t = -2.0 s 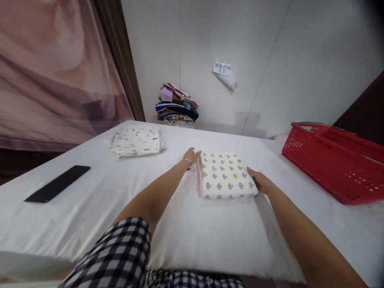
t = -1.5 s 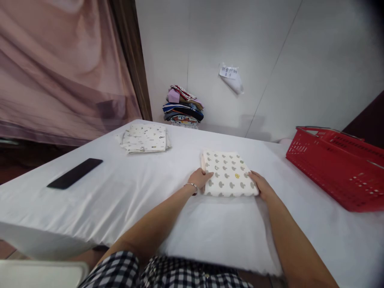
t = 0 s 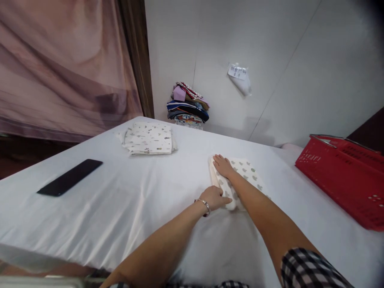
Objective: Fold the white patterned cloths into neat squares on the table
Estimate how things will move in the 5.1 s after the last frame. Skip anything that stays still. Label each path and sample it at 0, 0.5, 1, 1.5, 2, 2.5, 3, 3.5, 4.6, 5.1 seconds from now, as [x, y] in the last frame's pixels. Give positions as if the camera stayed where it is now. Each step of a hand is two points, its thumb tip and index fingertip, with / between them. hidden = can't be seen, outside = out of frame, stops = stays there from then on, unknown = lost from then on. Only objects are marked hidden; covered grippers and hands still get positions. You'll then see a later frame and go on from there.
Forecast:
left hand: [232, 201]/[220, 203] [232, 205]/[216, 203] [230, 203]/[215, 205] [227, 191]/[227, 188] [226, 190]/[225, 189] [226, 190]/[226, 190] [215, 182]/[216, 182] [217, 185]/[218, 186] [214, 183]/[215, 183] [217, 180]/[216, 178]
right hand: [214, 162]/[212, 158] [214, 162]/[212, 158] [213, 165]/[211, 160] [215, 162]/[213, 159] [235, 167]/[235, 163] [247, 176]/[248, 170] [229, 178]/[228, 171] [225, 178]/[221, 172] [219, 189]/[215, 181] [238, 185]/[234, 179]

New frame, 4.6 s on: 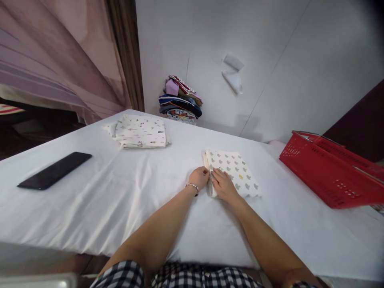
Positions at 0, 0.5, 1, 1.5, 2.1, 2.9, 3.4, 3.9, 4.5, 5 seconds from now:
folded white cloth with gray motifs: [230, 173] [230, 174] [229, 175] [235, 176] [240, 179] [245, 179] [243, 178] [239, 178] [219, 163] [222, 163]
left hand: [208, 174]/[209, 175] [210, 172]/[209, 170] [213, 171]/[204, 167] [222, 177]/[221, 182] [216, 177]/[216, 178] [219, 160]/[216, 156] [219, 164]/[216, 160] [219, 161]/[215, 157] [198, 158]/[192, 155] [204, 166]/[201, 161]
right hand: [213, 180]/[209, 173] [230, 175]/[226, 170] [248, 177]/[251, 173] [252, 174]/[258, 167] [230, 172]/[226, 166] [221, 181]/[219, 170] [252, 208]/[248, 197] [260, 195]/[267, 188] [245, 176]/[245, 170] [236, 187]/[239, 176]

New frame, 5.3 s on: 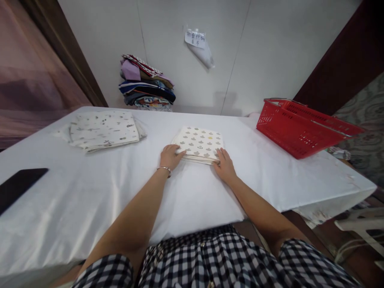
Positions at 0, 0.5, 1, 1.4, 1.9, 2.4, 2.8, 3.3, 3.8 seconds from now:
left hand: [184, 152]/[181, 148] [185, 152]/[181, 149] [183, 152]/[181, 149] [189, 156]/[188, 149] [186, 151]/[188, 153] [190, 154]/[189, 150] [188, 154]/[190, 153] [192, 158]/[196, 153] [192, 155]/[195, 154]
right hand: [215, 163]/[216, 150] [217, 161]/[215, 149] [218, 162]/[213, 152] [216, 162]/[212, 153] [211, 160]/[209, 153] [209, 157]/[205, 154] [208, 159]/[204, 155] [217, 162]/[216, 151] [216, 160]/[213, 149]

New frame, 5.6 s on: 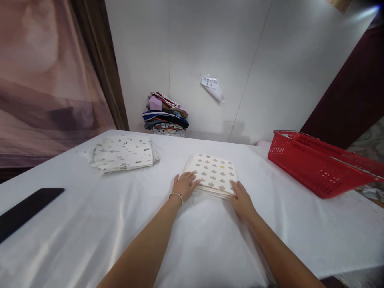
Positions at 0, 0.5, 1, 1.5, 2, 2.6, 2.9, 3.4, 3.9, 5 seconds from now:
folded white cloth with gray motifs: [212, 174] [210, 175] [211, 177] [212, 176] [213, 178] [212, 177] [211, 176] [212, 173] [214, 175] [221, 178]
left hand: [198, 180]/[198, 178] [196, 180]/[196, 178] [195, 180]/[196, 179] [194, 181]/[196, 180] [194, 181]/[196, 180] [193, 180]/[196, 179] [194, 180]/[196, 179] [195, 180]/[197, 179] [190, 173]/[187, 170] [198, 180]/[198, 185]
right hand: [235, 195]/[231, 181] [220, 180]/[221, 174] [205, 165]/[207, 159] [193, 162]/[194, 156] [211, 160]/[212, 155] [220, 172]/[221, 166] [218, 179]/[219, 172] [221, 189]/[220, 180] [236, 181]/[242, 176] [210, 175]/[209, 177]

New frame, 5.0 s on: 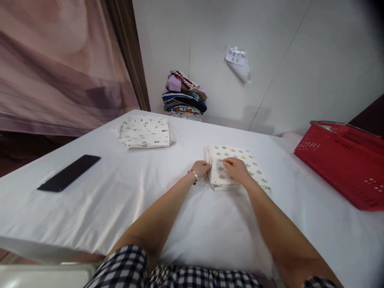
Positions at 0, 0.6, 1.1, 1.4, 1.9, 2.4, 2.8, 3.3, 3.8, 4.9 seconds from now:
folded white cloth with gray motifs: [235, 168] [235, 168] [235, 167] [235, 167] [235, 167] [235, 167] [231, 167] [228, 168] stops
right hand: [224, 163]/[222, 164] [217, 162]/[215, 165] [212, 163]/[213, 166] [216, 165]/[214, 167] [214, 165]/[212, 167] [216, 162]/[213, 165] [210, 153]/[213, 158] stops

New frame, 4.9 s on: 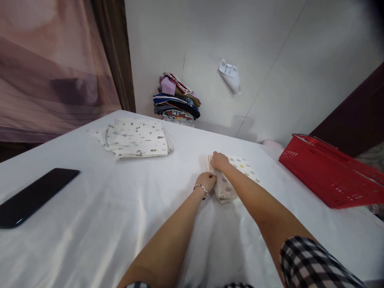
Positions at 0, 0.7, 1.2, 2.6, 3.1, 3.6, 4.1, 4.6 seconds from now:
left hand: [215, 176]/[215, 181] [215, 176]/[214, 180] [215, 176]/[214, 181] [214, 178]/[215, 182] [213, 177]/[211, 175] [212, 177]/[213, 176] [212, 177]/[212, 174] [216, 175]/[208, 170]

